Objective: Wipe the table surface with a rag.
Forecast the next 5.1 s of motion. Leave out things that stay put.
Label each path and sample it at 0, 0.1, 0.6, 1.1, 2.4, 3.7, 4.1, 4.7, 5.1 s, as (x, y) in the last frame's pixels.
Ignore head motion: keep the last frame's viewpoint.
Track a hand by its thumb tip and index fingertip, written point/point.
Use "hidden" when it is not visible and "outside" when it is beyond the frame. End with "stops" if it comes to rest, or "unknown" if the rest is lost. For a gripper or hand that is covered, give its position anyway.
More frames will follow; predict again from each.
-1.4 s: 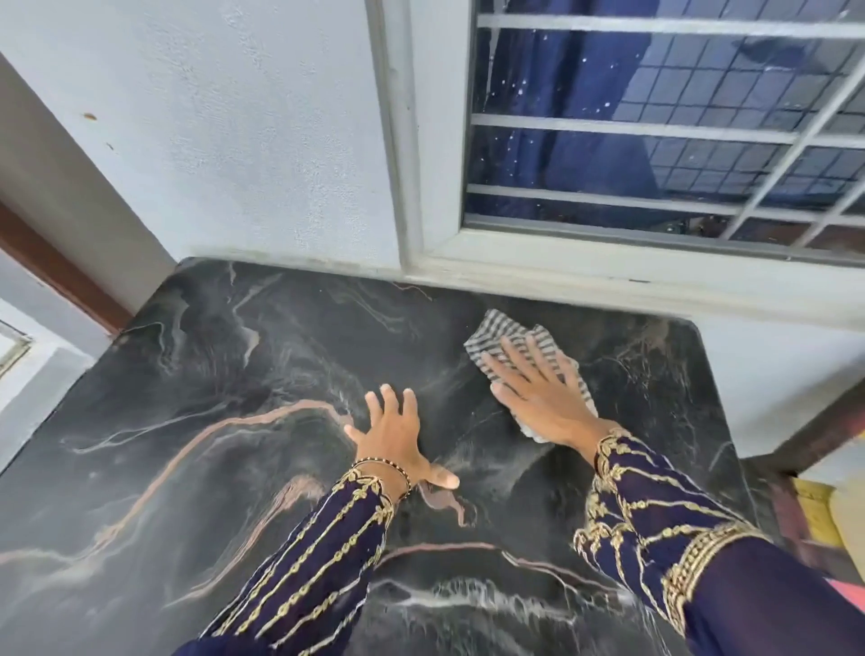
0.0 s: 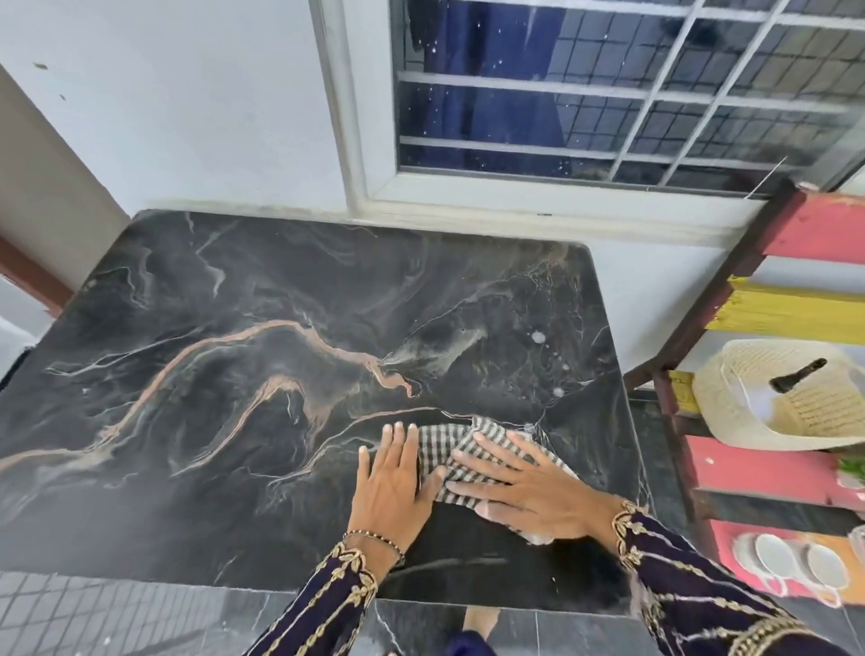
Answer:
checkered rag: (473, 460) (475, 426) (470, 290) (497, 259) (542, 533) (535, 273) (548, 260) (602, 377) (692, 411)
left hand: (440, 463)/(411, 418) (453, 435)/(418, 393) (483, 365)/(428, 300) (482, 369)/(428, 307) (546, 538)/(522, 487) (571, 390)/(505, 326) (570, 390)/(504, 325) (585, 383)/(570, 359) (707, 423)/(697, 417)
right hand: (482, 500)/(450, 477) (484, 455)/(454, 435) (479, 297)/(460, 278) (502, 261)/(488, 243) (593, 635)/(556, 592) (565, 273)/(546, 257) (561, 263)/(551, 246) (638, 374)/(630, 348) (774, 402)/(758, 395)

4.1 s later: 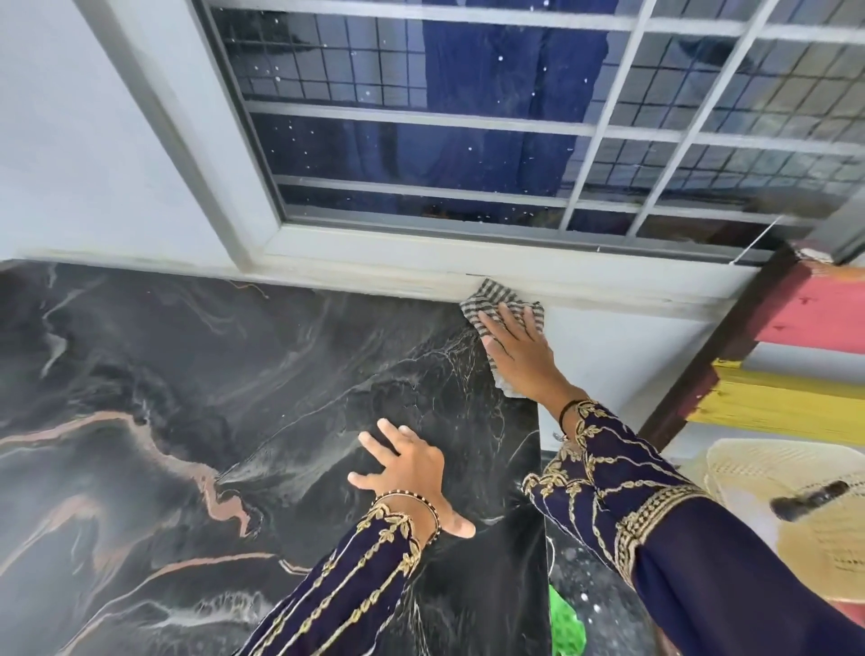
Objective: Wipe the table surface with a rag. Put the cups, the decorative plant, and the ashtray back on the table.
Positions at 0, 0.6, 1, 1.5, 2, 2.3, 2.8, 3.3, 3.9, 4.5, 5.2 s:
checkered rag: (500, 318) (553, 477) (665, 540) (830, 534) (805, 536) stops
white cup: outside outside outside outside outside outside outside (520, 650) outside outside outside
white cup: outside outside outside outside outside outside outside outside (98, 614) (76, 574) (81, 568)
left hand: (468, 532)/(398, 426) (481, 534)/(471, 487) (651, 621)/(641, 598) outside outside outside outside outside/(492, 626) outside outside (233, 526)/(238, 512)
right hand: (490, 337)/(482, 314) (564, 517)/(561, 470) (756, 594)/(735, 573) outside outside outside outside outside/(624, 610) outside/(110, 582) outside/(98, 523) (264, 587)/(322, 536)

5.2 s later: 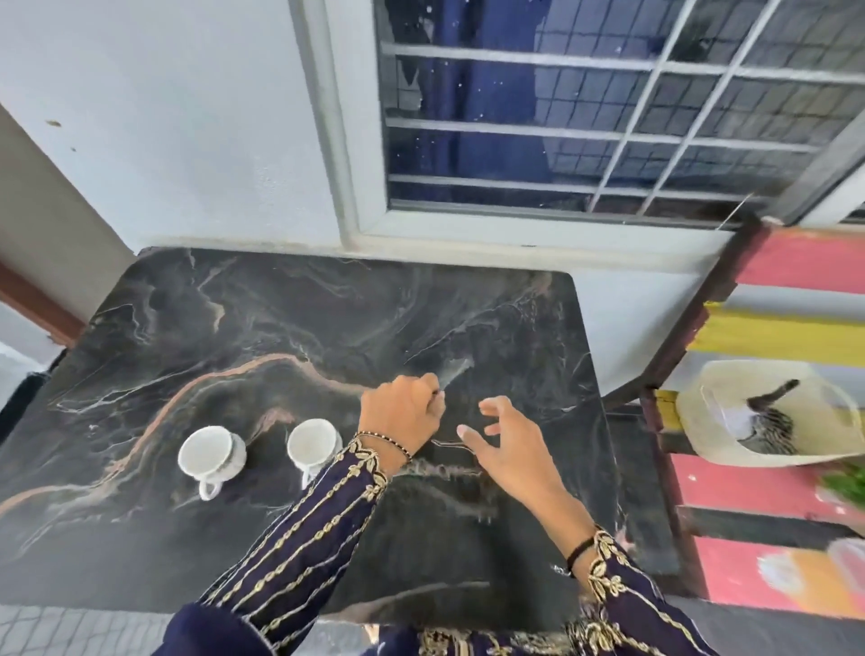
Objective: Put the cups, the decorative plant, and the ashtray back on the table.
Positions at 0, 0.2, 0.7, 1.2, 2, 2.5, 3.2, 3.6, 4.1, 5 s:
small green decorative plant: (846, 486) (846, 486) (846, 486) (846, 486) (771, 499) (611, 439) (431, 359) (389, 336) (345, 333) (203, 268)
clear glass ashtray: (850, 564) (850, 564) (850, 564) (850, 564) (800, 535) (639, 479) (471, 383) (461, 324) (442, 311) (460, 310)
left hand: (442, 387)/(433, 386) (551, 408)/(538, 407) (816, 503)/(799, 499) outside (794, 511)/(797, 494) (629, 482)/(626, 444) (423, 374)/(431, 349) (387, 344)/(391, 323) (337, 343)/(344, 321) (185, 273)/(196, 252)
right hand: (460, 425)/(480, 403) (570, 437)/(581, 419) (808, 524)/(818, 525) (825, 564)/(841, 532) (792, 555)/(801, 505) (628, 524)/(638, 440) (461, 415)/(457, 354) (451, 343)/(456, 297) (415, 323)/(430, 293) (213, 298)/(224, 278)

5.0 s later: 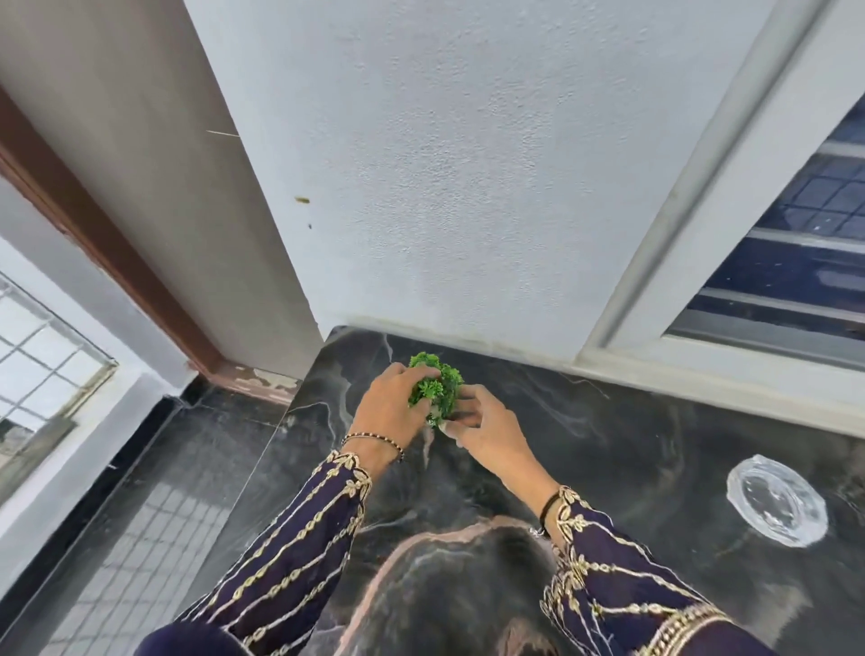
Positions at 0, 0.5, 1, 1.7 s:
small green decorative plant: (435, 387) (431, 391) (439, 420) (439, 420)
left hand: (425, 401)/(438, 372) (448, 444)/(447, 406) outside/(471, 624) outside/(556, 650)
right hand: (441, 427)/(450, 398) (475, 472)/(485, 449) outside/(576, 637) outside

